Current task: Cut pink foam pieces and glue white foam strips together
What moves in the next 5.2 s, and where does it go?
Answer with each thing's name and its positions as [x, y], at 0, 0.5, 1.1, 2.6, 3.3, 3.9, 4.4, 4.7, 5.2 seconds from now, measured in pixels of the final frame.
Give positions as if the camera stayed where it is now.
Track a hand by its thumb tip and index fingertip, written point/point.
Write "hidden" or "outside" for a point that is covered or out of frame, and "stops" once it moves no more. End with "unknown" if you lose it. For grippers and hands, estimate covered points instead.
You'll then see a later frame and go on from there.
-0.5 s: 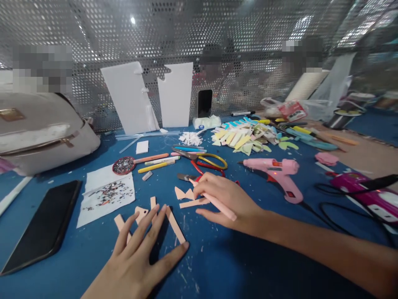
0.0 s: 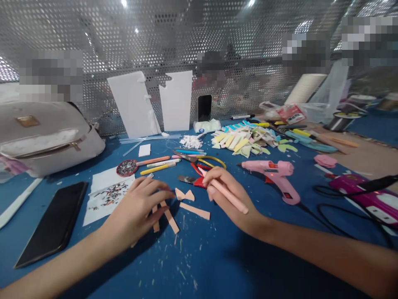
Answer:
pink marker pen: [224, 191] [219, 194] [217, 170] [167, 179] [167, 191] [168, 203] [167, 205] [171, 220] [174, 239]
left hand: [164, 201]/[176, 199] [146, 180]/[154, 178] [138, 211]/[149, 203] [157, 192]/[153, 190] [149, 192]/[146, 191] [151, 209]/[140, 218] [151, 214]/[141, 219] [147, 225]/[148, 228] [147, 242]/[145, 255]
right hand: [210, 185]/[204, 185] [206, 191]/[201, 186] [204, 168]/[198, 179] [156, 170]/[167, 188] [155, 191]/[161, 200] [143, 196]/[161, 204] [146, 197]/[164, 204] [149, 206]/[154, 219] [148, 226]/[128, 239]

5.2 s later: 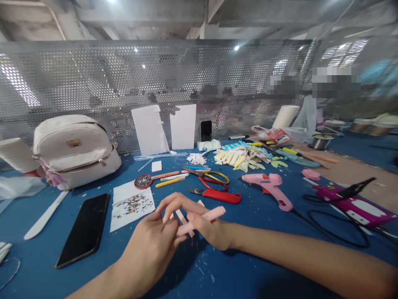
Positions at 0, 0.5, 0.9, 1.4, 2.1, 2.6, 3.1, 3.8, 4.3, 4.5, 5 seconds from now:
pink marker pen: [201, 221] [206, 184] [199, 159] [198, 165] [197, 173] [197, 176] [201, 177] [207, 179] stops
foam fish head piece with black dot: [166, 226] [166, 226] [165, 223] [175, 211] [178, 218] [169, 203] [168, 206] [174, 200] stops
left hand: [181, 229]/[175, 243] [162, 205]/[164, 198] [161, 224]/[166, 217] [166, 213]/[175, 205] [172, 218]/[176, 209] [164, 205]/[170, 198] [164, 204]/[168, 201] [165, 203]/[169, 194] [166, 205]/[167, 200] [164, 204]/[169, 196] [167, 204]/[174, 195]
right hand: [187, 210]/[167, 226] [191, 178]/[182, 174] [196, 158]/[191, 164] [190, 172]/[192, 169] [196, 176]/[196, 170] [194, 177]/[194, 171] [185, 180]/[184, 178] [173, 194]/[179, 194] [172, 195]/[180, 195] [172, 196]/[179, 194] [173, 201]/[178, 198]

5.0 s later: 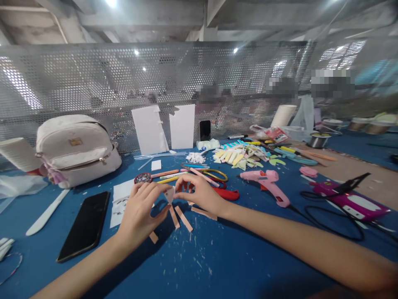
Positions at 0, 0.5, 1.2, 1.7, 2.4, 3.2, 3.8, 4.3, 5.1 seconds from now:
foam fish head piece with black dot: [170, 194] [169, 196] [168, 198] [135, 223] [129, 230] [155, 227] stops
pink and white foam strip: [153, 237] [153, 237] [153, 237] [149, 229] [148, 225] [170, 228] [165, 226] stops
pink and white foam strip: [175, 217] [175, 217] [175, 217] [175, 217] [175, 217] [175, 217] [175, 217] [175, 217] [178, 227]
left hand: [166, 199]/[172, 190] [165, 201]/[172, 189] [165, 202]/[169, 189] [133, 230]/[135, 211] [125, 237]/[128, 219] [157, 237]/[153, 219] stops
right hand: [171, 196]/[177, 194] [171, 198]/[176, 195] [170, 200]/[175, 198] [154, 249]/[145, 219] [152, 244]/[144, 215] [163, 251]/[168, 213] [167, 242]/[165, 213] [170, 236]/[164, 204] [179, 242]/[179, 217]

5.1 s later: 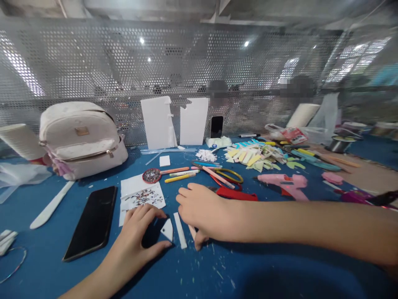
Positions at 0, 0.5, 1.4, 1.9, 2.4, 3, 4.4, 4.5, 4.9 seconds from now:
right hand: [195, 248]/[193, 221] [182, 251]/[176, 212] [189, 245]/[164, 206] [193, 245]/[171, 203] [204, 242]/[186, 201] [204, 243]/[181, 209] [204, 245]/[185, 207] [203, 245]/[186, 207] [204, 251]/[189, 212]

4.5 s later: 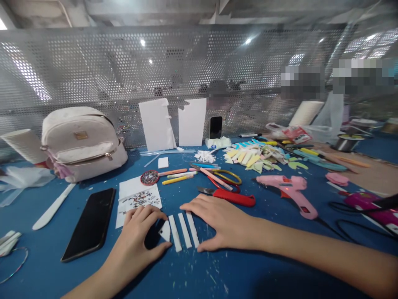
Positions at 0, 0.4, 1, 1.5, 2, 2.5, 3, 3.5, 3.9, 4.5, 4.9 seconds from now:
left hand: [163, 237]/[167, 222] [160, 235]/[165, 220] [164, 232]/[172, 233] [163, 222]/[168, 228] [154, 177]/[152, 169] [162, 237]/[163, 205] [162, 234]/[169, 208] [174, 252]/[173, 196] [171, 244]/[173, 195] [174, 245]/[171, 198] [172, 242]/[171, 198]
right hand: [197, 248]/[181, 209] [197, 254]/[184, 214] [200, 246]/[190, 244] [205, 241]/[195, 244] [209, 233]/[198, 237] [196, 254]/[184, 215] [197, 249]/[184, 217] [189, 261]/[174, 211] [183, 255]/[174, 209] [194, 247]/[183, 203] [223, 235]/[204, 213]

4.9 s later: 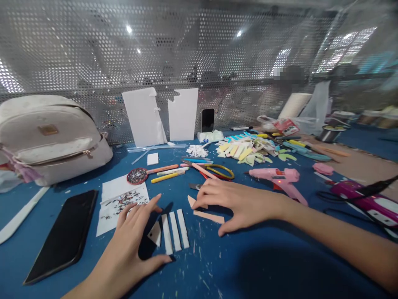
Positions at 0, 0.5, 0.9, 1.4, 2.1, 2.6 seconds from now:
pink and white foam strip: [209, 217] [205, 215] [195, 205] [189, 225] [190, 228] [191, 227]
left hand: [162, 245]/[159, 198] [159, 236]/[160, 200] [156, 235]/[160, 200] stops
right hand: [217, 235]/[196, 212] [201, 218]/[195, 213] [198, 207]/[191, 204] [195, 232]/[195, 232] [192, 250]/[181, 212] [192, 251]/[181, 210]

